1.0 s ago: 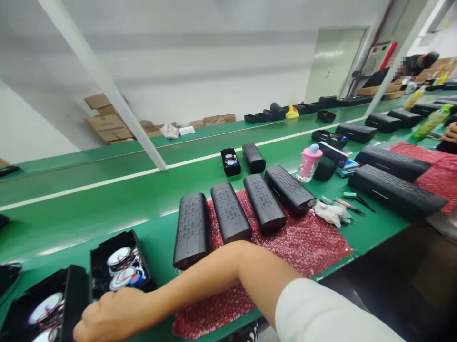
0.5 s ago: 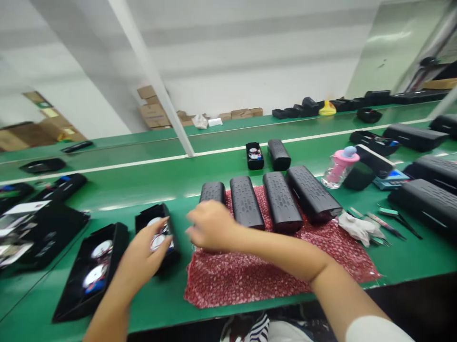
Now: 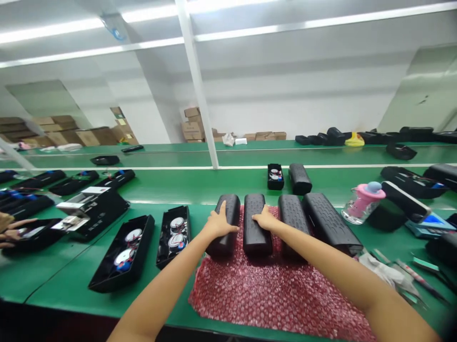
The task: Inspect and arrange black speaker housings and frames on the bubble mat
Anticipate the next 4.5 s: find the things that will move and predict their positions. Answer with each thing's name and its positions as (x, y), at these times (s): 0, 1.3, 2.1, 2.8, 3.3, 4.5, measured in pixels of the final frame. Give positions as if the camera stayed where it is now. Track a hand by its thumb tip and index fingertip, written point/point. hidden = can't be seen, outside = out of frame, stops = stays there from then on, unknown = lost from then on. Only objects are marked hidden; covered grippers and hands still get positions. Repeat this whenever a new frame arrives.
black speaker housing: (224, 225) (224, 271) (224, 269) (224, 266) (224, 265) (223, 260)
black speaker housing: (256, 224) (261, 260) (261, 261) (260, 259) stops
left hand: (239, 229)/(223, 203) (224, 262)/(212, 248) (225, 261)/(212, 247) stops
right hand: (251, 215)/(258, 205) (258, 252)/(266, 240) stops

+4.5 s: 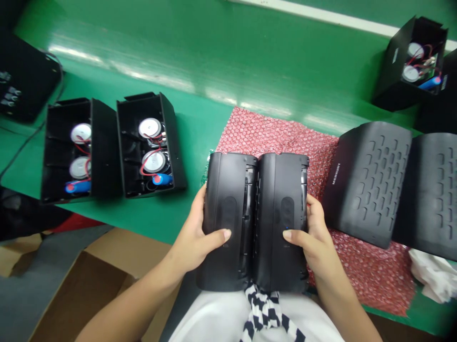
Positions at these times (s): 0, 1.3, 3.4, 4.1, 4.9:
black speaker housing: (227, 221) (225, 220) (242, 136) stops
black speaker housing: (281, 222) (287, 193) (290, 160) stops
black speaker housing: (368, 183) (368, 183) (365, 184) (369, 178) (353, 179)
black speaker housing: (430, 195) (430, 195) (409, 191) (426, 213) (404, 210)
left hand: (232, 226)/(211, 183) (226, 228)/(212, 181) (419, 205)/(376, 148) (394, 200)/(374, 140) (386, 183)/(345, 145)
right hand: (284, 226)/(297, 194) (284, 210)/(318, 180) (437, 196)/(426, 198) (441, 220)/(454, 220) (448, 221)/(434, 195)

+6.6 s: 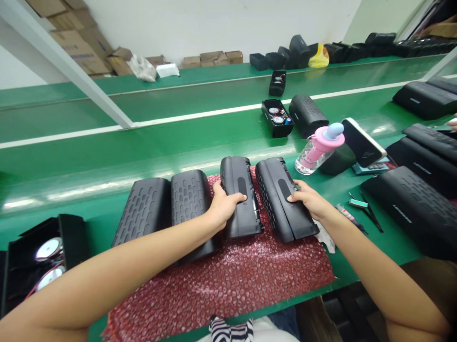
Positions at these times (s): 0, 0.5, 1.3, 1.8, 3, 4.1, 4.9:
black speaker housing: (286, 199) (286, 199) (286, 199) (285, 199) (285, 199) (284, 198) (286, 188)
left hand: (244, 195)/(223, 180) (244, 195)/(224, 180) (245, 195)/(224, 180) (244, 196)/(223, 180) (244, 196)/(225, 180) (245, 195)/(223, 180) (245, 190)/(229, 173)
right hand: (289, 198)/(287, 183) (289, 197)/(287, 183) (288, 198)/(287, 182) (289, 198)/(287, 183) (289, 198)/(287, 183) (288, 195)/(286, 180) (292, 188)/(286, 171)

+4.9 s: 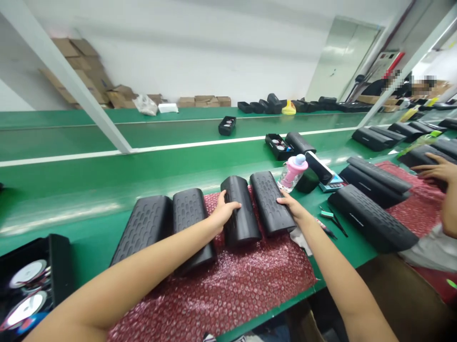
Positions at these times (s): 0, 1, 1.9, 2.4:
left hand: (240, 204)/(224, 191) (196, 242)/(174, 228) (146, 266)/(164, 208) (136, 253)/(170, 196)
right hand: (276, 201)/(271, 189) (199, 235)/(202, 225) (197, 208)/(198, 188) (195, 237)/(217, 178)

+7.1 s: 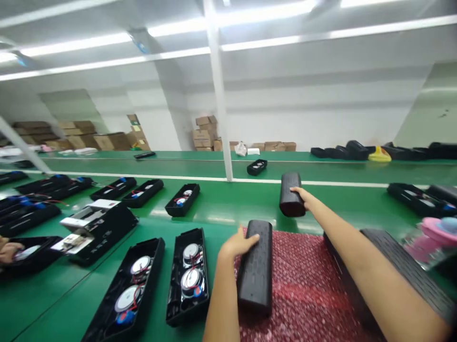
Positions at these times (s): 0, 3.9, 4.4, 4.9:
black speaker housing: hidden (320, 279) (319, 254) (318, 234)
black speaker housing: (291, 194) (340, 202) stops

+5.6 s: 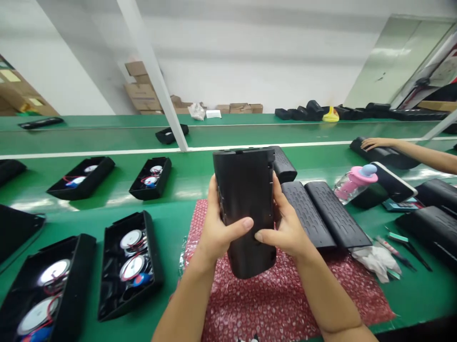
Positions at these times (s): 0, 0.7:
right hand: (253, 233)/(271, 173) (256, 211)/(267, 169)

